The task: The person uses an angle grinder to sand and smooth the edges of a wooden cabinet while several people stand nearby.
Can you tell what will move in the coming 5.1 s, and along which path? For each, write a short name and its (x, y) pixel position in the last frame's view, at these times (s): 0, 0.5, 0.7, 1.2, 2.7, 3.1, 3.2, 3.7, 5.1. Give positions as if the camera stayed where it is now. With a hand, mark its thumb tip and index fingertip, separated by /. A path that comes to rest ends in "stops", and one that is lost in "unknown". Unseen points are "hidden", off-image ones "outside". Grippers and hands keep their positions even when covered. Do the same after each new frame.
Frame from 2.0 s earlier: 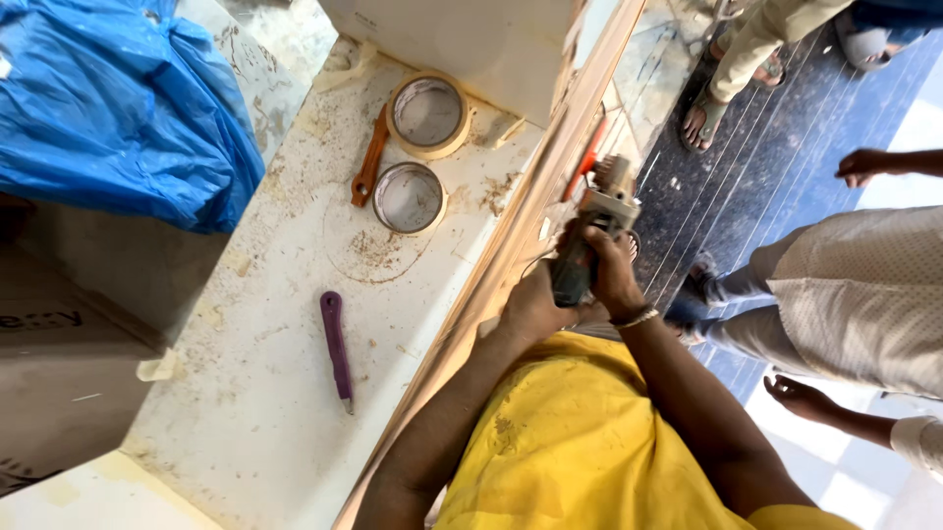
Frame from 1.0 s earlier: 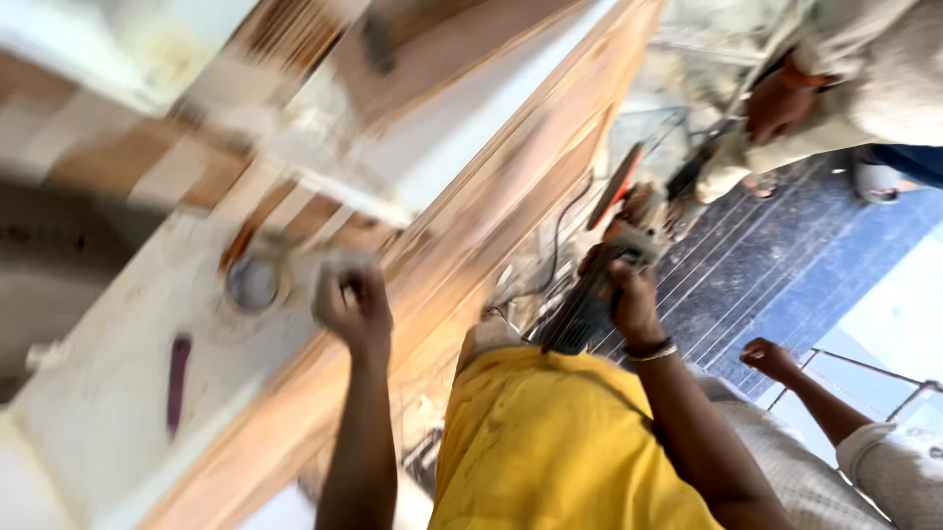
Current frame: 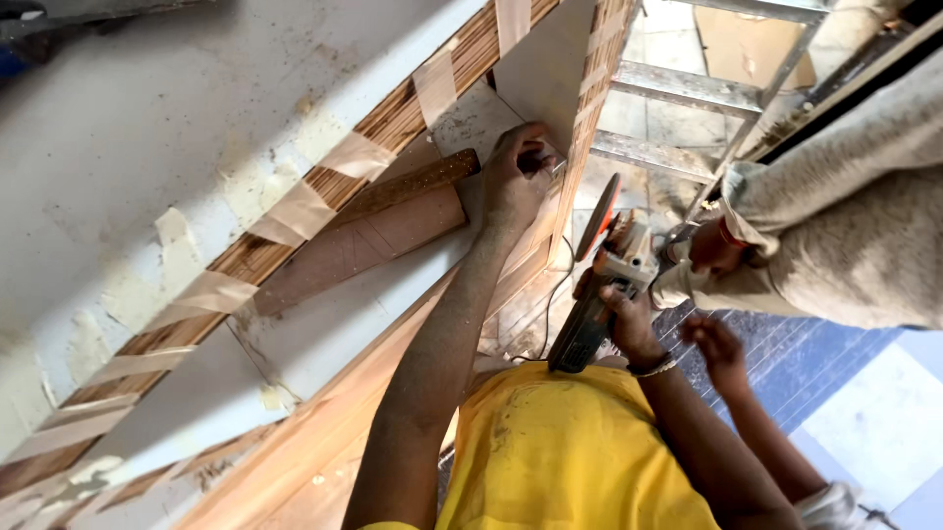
angle grinder with orange sanding disc: (606, 287) (627, 249) (628, 251) (631, 256) (597, 287) (606, 281) (608, 280) (610, 280) (608, 272)
left hand: (552, 161)/(539, 124) (559, 144)/(542, 124) (547, 130)/(537, 122) (511, 192)/(505, 207) (449, 142)/(441, 139) (452, 137)/(444, 132) (460, 126)/(451, 122) (529, 185)/(521, 191) (431, 174)/(428, 171)
right hand: (603, 291)/(595, 264) (631, 242)/(617, 225) (633, 245)/(623, 223) (632, 251)/(622, 231) (596, 284)/(592, 259) (606, 281)/(599, 256) (609, 279)/(602, 255) (615, 272)/(609, 250) (614, 263)/(609, 244)

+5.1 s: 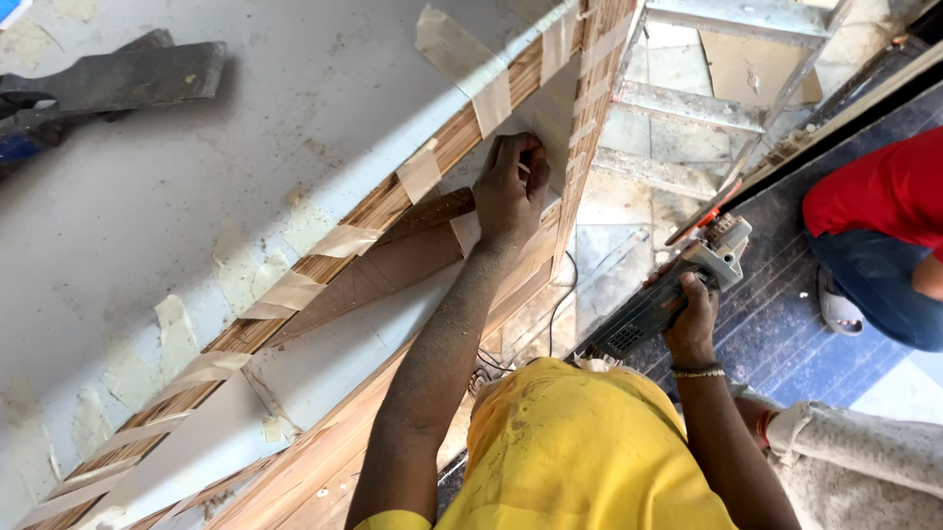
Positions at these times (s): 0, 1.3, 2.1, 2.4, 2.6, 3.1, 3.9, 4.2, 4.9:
angle grinder with orange sanding disc: (673, 287) (719, 302) (672, 299) (614, 294) (622, 298) (629, 305) (633, 286) (636, 293) (632, 283)
left hand: (540, 157)/(536, 154) (585, 327)/(588, 328) (635, 373)/(624, 332) (608, 373)/(592, 329) (608, 379)/(598, 336) (604, 380)/(590, 334) (605, 364)/(588, 323) stops
right hand: (685, 278)/(676, 260) (722, 300)/(717, 279) (661, 322)/(653, 294) (615, 308)/(617, 289) (618, 318)/(617, 288) (622, 319)/(613, 295) (629, 294)/(619, 278) (632, 305)/(622, 283) (624, 299)/(616, 279)

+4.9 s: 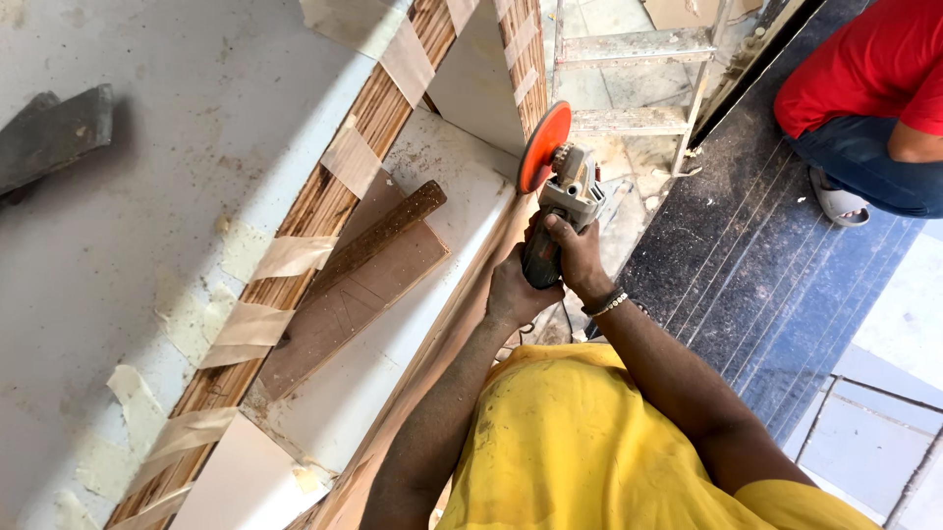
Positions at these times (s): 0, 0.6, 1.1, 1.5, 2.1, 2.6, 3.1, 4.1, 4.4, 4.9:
right hand: (547, 218)/(545, 205) (554, 213)/(549, 202) (536, 224)/(534, 206) (543, 224)/(538, 209) (542, 225)/(537, 215) (544, 229)/(538, 215) (543, 226)/(535, 218) (534, 234)/(529, 217) (541, 217)/(536, 205) (548, 204)/(541, 192)

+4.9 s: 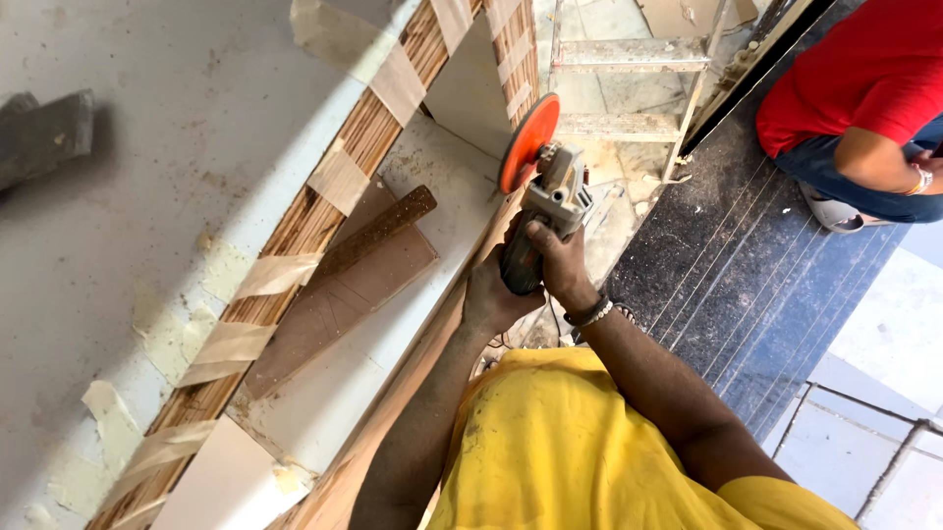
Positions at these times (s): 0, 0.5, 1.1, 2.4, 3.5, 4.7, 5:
angle grinder with orange sanding disc: (545, 206) (549, 204) (552, 214) (556, 237) (546, 290) (473, 360) (447, 366)
left hand: (543, 290)/(520, 259) (549, 282)/(526, 254) (552, 291)/(528, 263) (553, 307)/(530, 280) (206, 431)/(269, 365) outside outside/(167, 529)
right hand: (530, 224)/(527, 207) (545, 211)/(536, 205) (549, 218)/(539, 215) (554, 236)/(540, 235) (544, 281)/(534, 283) (473, 353)/(463, 347) (448, 361)/(443, 355)

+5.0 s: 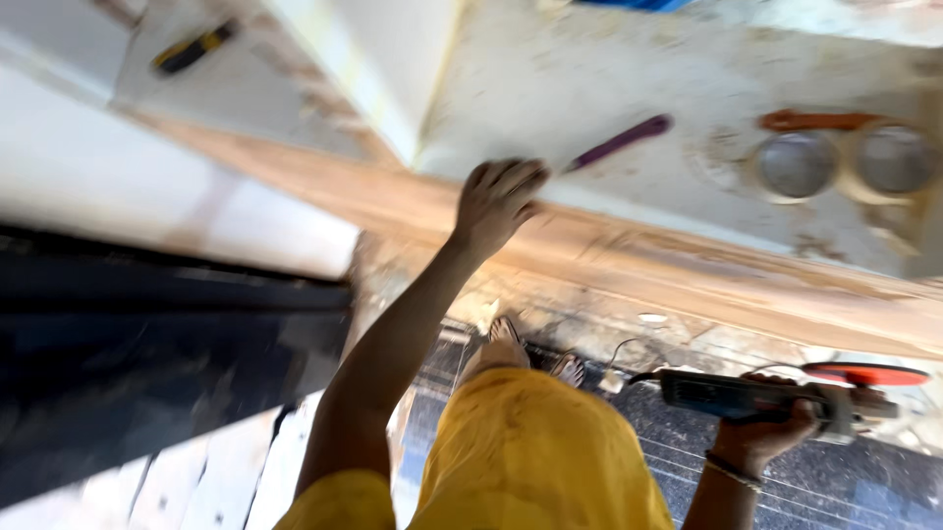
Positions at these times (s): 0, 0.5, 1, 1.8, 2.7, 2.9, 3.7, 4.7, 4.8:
angle grinder with orange sanding disc: (781, 400) (680, 402) (534, 375) (481, 300) (390, 272) (382, 232) (385, 210) (402, 302) (404, 307)
left hand: (534, 214)/(537, 177) (380, 176)/(359, 167) (332, 144)/(318, 128) (337, 80)/(335, 63) (337, 311)/(367, 270) (330, 281)/(361, 246) (332, 252)/(362, 224) (402, 125)/(389, 107) (404, 140)/(388, 113)
right hand: (799, 406)/(789, 392) (706, 413)/(694, 389) (533, 375)/(545, 354) (473, 306)/(481, 286) (341, 269)/(383, 251) (335, 234)/(371, 221) (337, 200)/(380, 194) (382, 293)/(425, 286) (383, 299)/(426, 291)

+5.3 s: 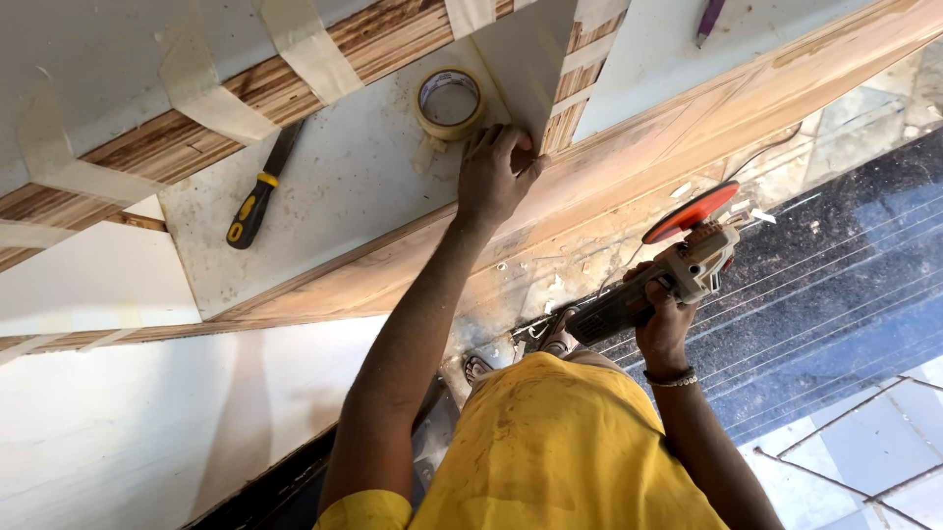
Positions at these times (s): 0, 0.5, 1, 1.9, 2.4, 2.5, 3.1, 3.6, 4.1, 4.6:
angle grinder with orange sanding disc: (666, 280) (668, 278) (690, 275) (522, 269) (442, 314) (438, 317) (462, 281) (476, 265) (474, 253) (469, 266)
left hand: (550, 161)/(525, 147) (544, 161)/(529, 151) (527, 145)/(520, 144) (573, 317)/(533, 287) (516, 352)/(486, 321) (513, 362)/(487, 328) (504, 334)/(468, 299) (237, 257)/(179, 290) (188, 314)/(121, 346) (252, 286)/(185, 318)
right hand: (652, 286)/(662, 259) (654, 286)/(664, 258) (675, 286)/(681, 257) (536, 300)/(510, 269) (473, 366)/(435, 335) (475, 379)/(436, 350) (464, 324)/(442, 282) (477, 301)/(456, 255) (480, 287)/(460, 249) (472, 299)/(453, 255)

